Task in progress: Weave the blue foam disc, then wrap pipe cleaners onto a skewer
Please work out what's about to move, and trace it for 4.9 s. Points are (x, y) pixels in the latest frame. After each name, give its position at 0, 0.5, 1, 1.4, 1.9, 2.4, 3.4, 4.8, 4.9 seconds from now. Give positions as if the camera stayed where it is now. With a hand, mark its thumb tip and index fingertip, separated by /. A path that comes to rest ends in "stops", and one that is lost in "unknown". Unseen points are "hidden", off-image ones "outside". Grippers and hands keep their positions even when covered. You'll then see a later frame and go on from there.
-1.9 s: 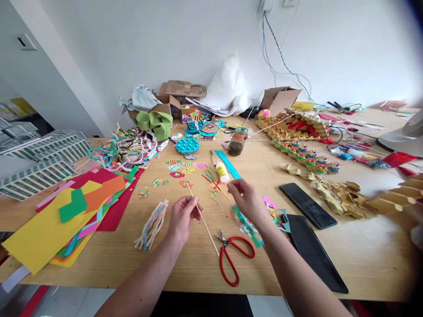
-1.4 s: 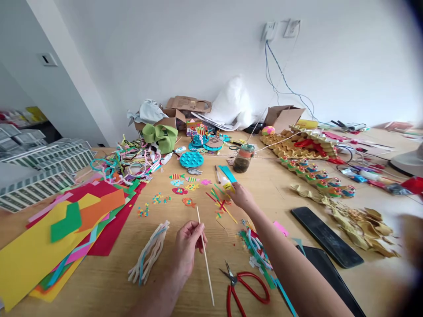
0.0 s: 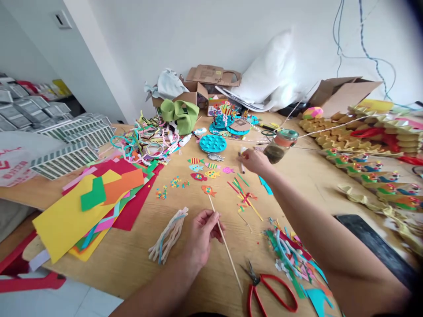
wooden skewer: (225, 243) (219, 272) (221, 271) (212, 315) outside outside (205, 294) (242, 244) (241, 239)
bunch of cream and blue pipe cleaners: (169, 235) (169, 235) (169, 235) (169, 235) (169, 235) (169, 235) (169, 235) (156, 234) (155, 235)
left hand: (219, 213)/(219, 218) (236, 246)/(239, 250) (217, 277)/(228, 279) outside outside outside (215, 268)/(217, 264) (158, 236)/(160, 221) (158, 232)/(158, 219)
right hand: (238, 161)/(242, 161) (236, 220)/(242, 224) (243, 264)/(241, 265) outside outside outside (305, 283)/(306, 289) (253, 268)/(254, 269) (245, 256)/(246, 258)

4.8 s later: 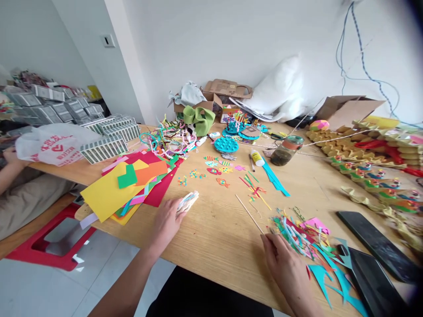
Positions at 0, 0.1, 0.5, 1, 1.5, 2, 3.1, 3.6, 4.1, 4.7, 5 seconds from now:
wooden skewer: (254, 221) (254, 214) (224, 186) (236, 182) (229, 187) (233, 188) (234, 190) (230, 191) stops
bunch of cream and blue pipe cleaners: (186, 203) (186, 203) (186, 206) (188, 206) (187, 207) (184, 214) stops
single cream pipe cleaner: hidden hidden hidden hidden hidden (174, 188) (220, 182) (213, 183) (213, 187) (206, 195) (208, 197)
left hand: (182, 211)/(184, 200) (182, 208)/(182, 199) (177, 202)/(178, 199) (182, 198)/(180, 195) (182, 200)/(180, 203) (177, 191)/(173, 193) (220, 174)/(218, 173) (210, 172)/(205, 174) (203, 171)/(199, 172) (211, 172)/(209, 172) (218, 177)/(217, 176)
right hand: (264, 237)/(264, 241) (258, 225)/(258, 229) (229, 190)/(224, 191) (236, 190)/(233, 194) (231, 194)/(229, 196) (233, 193)/(230, 196) (229, 195)/(228, 204) (224, 198)/(225, 208) (223, 200)/(226, 210) (230, 194)/(226, 203) (231, 194)/(232, 205)

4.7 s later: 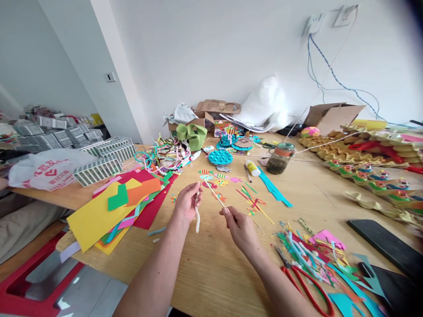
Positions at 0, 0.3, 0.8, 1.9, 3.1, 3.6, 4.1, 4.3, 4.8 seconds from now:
wooden skewer: (223, 204) (224, 206) (230, 206) (237, 211) (240, 223) (241, 229) stops
single cream pipe cleaner: (198, 211) (200, 214) (199, 213) (227, 225) (240, 227) (241, 228) (243, 230) (244, 232) (245, 234)
left hand: (202, 186)/(200, 186) (208, 191)/(209, 190) (208, 188)/(207, 190) (208, 190)/(210, 189) (226, 208)/(230, 205) (228, 206)/(232, 202) (227, 206)/(236, 204) (227, 208)/(237, 205) (224, 209)/(236, 204)
right hand: (224, 209)/(221, 219) (225, 209)/(228, 221) (231, 207)/(234, 200) (229, 205)/(230, 210) (231, 208)/(227, 208) (232, 209)/(230, 209) (234, 202)/(231, 210) stops

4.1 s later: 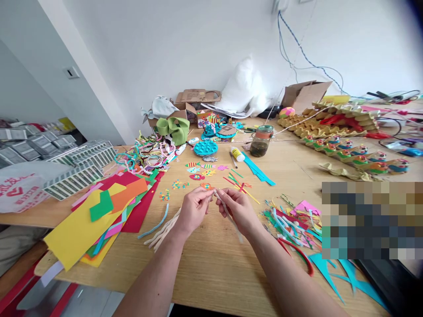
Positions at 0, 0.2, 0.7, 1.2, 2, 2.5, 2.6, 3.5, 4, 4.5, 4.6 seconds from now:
wooden skewer: (229, 215) (229, 214) (229, 215) (227, 209) stops
single cream pipe cleaner: (229, 216) (231, 218) (231, 219) (230, 216) (229, 216) (229, 216) (229, 217) (224, 213) (225, 208) (229, 206) (227, 205)
left hand: (213, 195)/(221, 192) (213, 197)/(222, 193) (211, 198)/(221, 192) (216, 196)/(214, 195) (216, 196)/(212, 197) (217, 196)/(214, 198) (217, 196)/(214, 198) (215, 193)/(210, 198) (207, 191)/(204, 193) stops
right hand: (218, 191)/(217, 199) (217, 191)/(219, 200) (218, 194)/(219, 199) (215, 194)/(217, 201) (214, 195)/(217, 202) (215, 196)/(219, 202) (215, 197)/(218, 202) (215, 196)/(220, 207) (218, 192)/(215, 190) (219, 199)/(212, 198) (219, 200)/(212, 200)

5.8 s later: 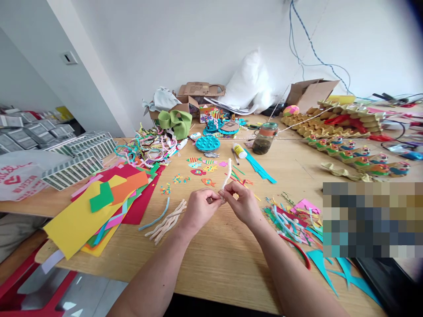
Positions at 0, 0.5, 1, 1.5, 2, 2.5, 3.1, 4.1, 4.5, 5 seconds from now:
wooden skewer: (233, 208) (236, 212) (237, 208) (235, 207) (236, 203) (207, 212) (225, 186) (242, 226) (235, 213) (241, 212)
single cream pipe cleaner: (228, 176) (222, 181) (222, 184) (228, 190) (227, 187) (217, 178) (209, 171) (237, 179) (232, 183) (227, 186)
left hand: (224, 199)/(221, 204) (228, 207)/(226, 216) (227, 203)/(216, 204) (219, 195)/(215, 189) (216, 187)/(216, 188) (194, 176)/(194, 176) (206, 182)/(203, 181) (221, 196)/(219, 193) (215, 197)/(215, 197) (217, 192)/(213, 194)
right hand: (221, 191)/(224, 197) (221, 197)/(226, 202) (229, 193)/(223, 191) (221, 195)/(220, 200) (220, 194)/(218, 200) (211, 196)/(207, 205) (231, 187)/(225, 188) (224, 190)/(227, 198) (222, 191)/(225, 198) (221, 193)/(219, 197)

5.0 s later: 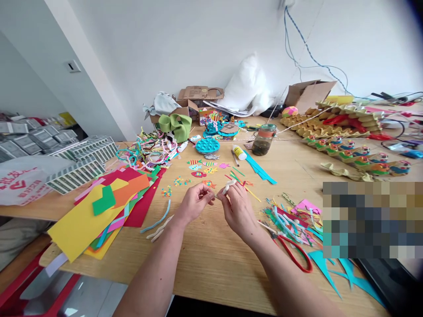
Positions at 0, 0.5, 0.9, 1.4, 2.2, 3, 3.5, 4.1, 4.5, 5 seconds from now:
wooden skewer: (241, 213) (242, 213) (240, 212) (233, 213) (233, 214) (230, 224) (231, 214) (231, 211) (227, 211) (233, 212)
single cream pipe cleaner: (227, 188) (218, 207) (229, 193) (232, 187) (220, 195) (229, 189) (215, 204) (228, 192) (229, 188) (214, 204)
right hand: (221, 194)/(219, 199) (219, 202)/(214, 202) (218, 195)/(217, 198) (220, 191)/(220, 194) (218, 198)/(215, 201) (217, 192)/(220, 195) (219, 202)/(213, 201) (218, 192)/(217, 197) (220, 191)/(220, 195) (217, 202)/(213, 205)

